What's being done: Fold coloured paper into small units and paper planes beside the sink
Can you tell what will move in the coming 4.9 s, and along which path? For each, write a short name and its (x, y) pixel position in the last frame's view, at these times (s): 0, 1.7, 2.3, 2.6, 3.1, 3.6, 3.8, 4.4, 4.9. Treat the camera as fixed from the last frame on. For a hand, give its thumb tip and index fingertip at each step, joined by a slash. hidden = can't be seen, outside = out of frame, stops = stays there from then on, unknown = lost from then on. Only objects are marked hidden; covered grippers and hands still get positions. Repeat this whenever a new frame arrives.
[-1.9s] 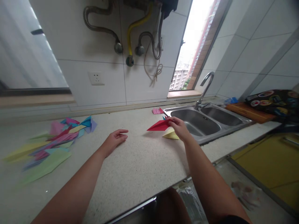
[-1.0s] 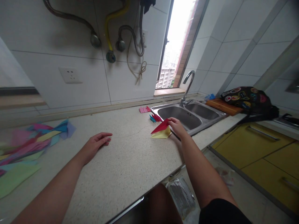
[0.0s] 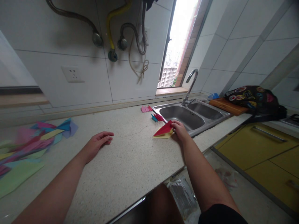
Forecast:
large red paper plane: (164, 129) (162, 126) (161, 129) (161, 130) (164, 132) (158, 134) (158, 133) (156, 133) (155, 132)
right hand: (172, 124)/(170, 124) (171, 124)/(169, 125) (170, 127)/(167, 127) (171, 129)/(168, 128) (175, 129)/(171, 128) (161, 133)/(159, 134) (162, 132)/(160, 135) (160, 132)/(158, 134) (158, 129)/(153, 129)

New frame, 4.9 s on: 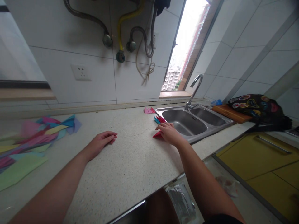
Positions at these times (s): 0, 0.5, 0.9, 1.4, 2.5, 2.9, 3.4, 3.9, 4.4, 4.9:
large red paper plane: (158, 134) (165, 133) stops
small pink folded paper unit: hidden hidden hidden hidden hidden (40, 121) (110, 135) stops
right hand: (161, 131)/(156, 131) (118, 130)/(115, 129) (118, 133)/(115, 132) (119, 133)/(115, 133) (118, 133)/(116, 134) (118, 133)/(116, 134) (117, 130)/(115, 133) (111, 137)/(112, 137) stops

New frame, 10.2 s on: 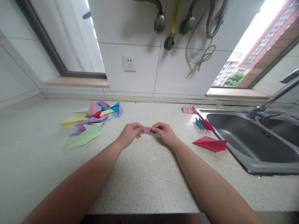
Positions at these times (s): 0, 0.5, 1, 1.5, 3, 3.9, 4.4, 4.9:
left hand: (144, 128)/(145, 129) (143, 126)/(145, 126) (145, 127)/(146, 124) (145, 128)/(146, 126) (149, 134)/(147, 125) (149, 135)/(146, 128) (147, 133)/(148, 130) (144, 132)/(145, 130)
right hand: (152, 129)/(152, 130) (152, 128)/(151, 129) (151, 128)/(150, 129) (151, 128)/(151, 128) (149, 132)/(149, 128) (148, 132)/(150, 127) (147, 133)/(149, 129) (148, 131)/(149, 127)

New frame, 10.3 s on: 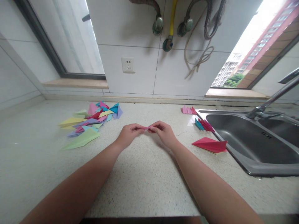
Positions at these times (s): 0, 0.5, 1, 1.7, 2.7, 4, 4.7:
small pink folded paper unit: (146, 128) (147, 127) (148, 127) (165, 115) (198, 108) (178, 110) (180, 110)
right hand: (151, 128)/(151, 128) (153, 128)/(153, 127) (152, 131)/(151, 128) (166, 121)/(169, 114) (197, 111)/(200, 112) (174, 115)/(176, 114) (173, 115)/(177, 114)

